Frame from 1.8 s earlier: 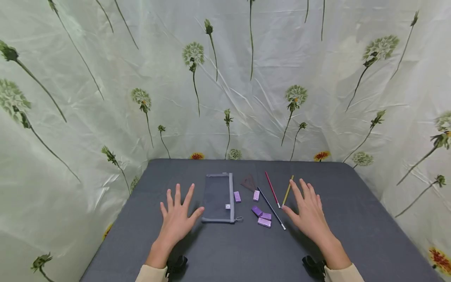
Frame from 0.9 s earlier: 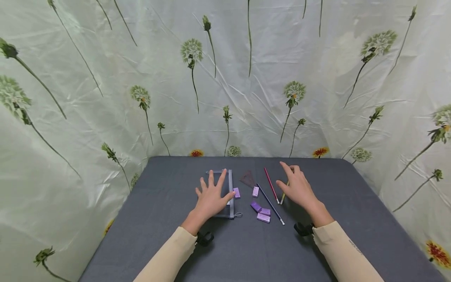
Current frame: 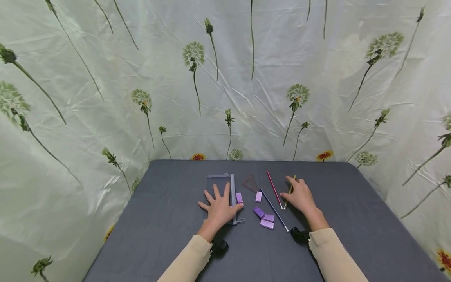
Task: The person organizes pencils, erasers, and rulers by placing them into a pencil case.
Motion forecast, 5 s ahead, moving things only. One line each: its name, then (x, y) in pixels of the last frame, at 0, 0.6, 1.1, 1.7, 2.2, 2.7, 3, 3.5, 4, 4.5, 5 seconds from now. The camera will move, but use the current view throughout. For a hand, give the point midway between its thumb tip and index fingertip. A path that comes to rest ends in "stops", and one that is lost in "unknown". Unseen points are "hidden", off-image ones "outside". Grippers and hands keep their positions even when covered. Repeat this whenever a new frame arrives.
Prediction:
gray mesh pencil case: (221, 196) (221, 195) (221, 194) (227, 195) (230, 193) (231, 190) (232, 190) (237, 190) (237, 191) (234, 194) (231, 194)
yellow pencil: (290, 193) (290, 195) (292, 196) (292, 196) (287, 193) (279, 189) (272, 187) (265, 189) (251, 186) (240, 184) (239, 184)
right hand: (283, 186) (290, 188) (290, 190) (289, 193) (284, 189) (276, 184) (269, 183) (260, 186) (245, 182) (235, 179) (233, 180)

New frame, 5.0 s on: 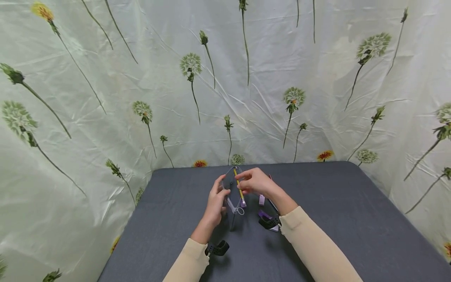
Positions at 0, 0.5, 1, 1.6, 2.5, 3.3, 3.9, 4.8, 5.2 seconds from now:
yellow pencil: (240, 186) (236, 188) (233, 186) (232, 191) stops
right hand: (234, 183) (231, 183) (228, 187) (231, 189) (237, 184) (263, 182) (272, 187) (276, 192) (276, 194)

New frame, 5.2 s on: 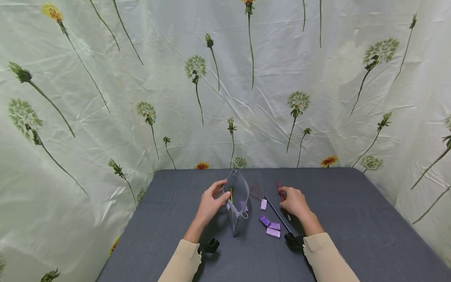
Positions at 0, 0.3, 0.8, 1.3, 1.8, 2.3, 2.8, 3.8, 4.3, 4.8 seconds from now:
red pencil: (283, 199) (284, 200) (285, 199) (284, 196) (279, 192) (274, 189) (266, 190) (253, 192) (251, 192) (250, 194)
left hand: (227, 187) (227, 188) (227, 188) (227, 188) (227, 188) (226, 188) (227, 187) (230, 187) (232, 188) (236, 190)
right hand: (279, 198) (280, 199) (281, 198) (280, 196) (277, 192) (271, 190) (264, 189) (252, 193) (250, 193) (248, 194)

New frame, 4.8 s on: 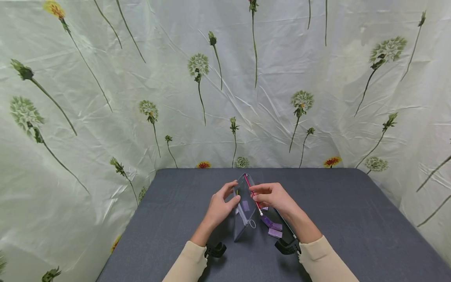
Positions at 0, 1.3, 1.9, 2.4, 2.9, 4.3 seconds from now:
red pencil: (253, 195) (237, 196) stops
dark blue pencil: (281, 217) (281, 217) (281, 217) (280, 215) (282, 216) (287, 208)
right hand: (250, 194) (252, 191) (271, 197) (276, 215) (276, 215) (280, 205)

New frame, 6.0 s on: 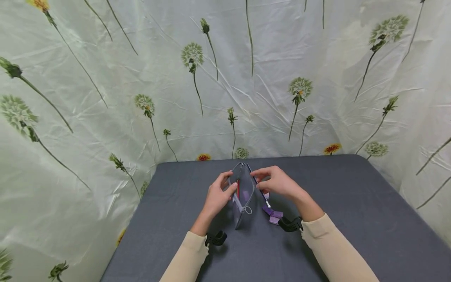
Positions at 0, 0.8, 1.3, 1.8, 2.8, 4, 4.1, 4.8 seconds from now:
dark blue pencil: (258, 185) (246, 183) (242, 183) (241, 185) (239, 187) (233, 187) stops
right hand: (253, 181) (241, 179) (237, 179) (235, 181) (236, 183) (258, 173) (259, 174) (258, 182)

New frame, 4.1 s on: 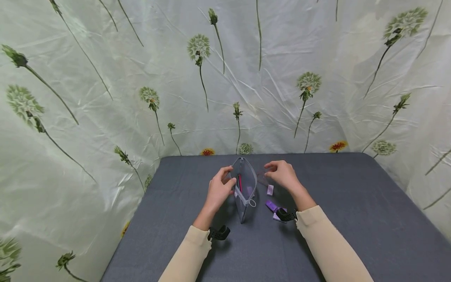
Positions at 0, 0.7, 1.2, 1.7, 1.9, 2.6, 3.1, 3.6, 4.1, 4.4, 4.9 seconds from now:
clear triangle ruler: (263, 179) (262, 178) (262, 177) (263, 176) (264, 175) (268, 171) (261, 166) (255, 179) (253, 180) (252, 181) (246, 190)
right hand: (264, 171) (263, 179) (265, 180) (271, 180) (274, 179) (281, 169) (276, 163) (265, 171) (260, 174) (258, 175) (262, 172)

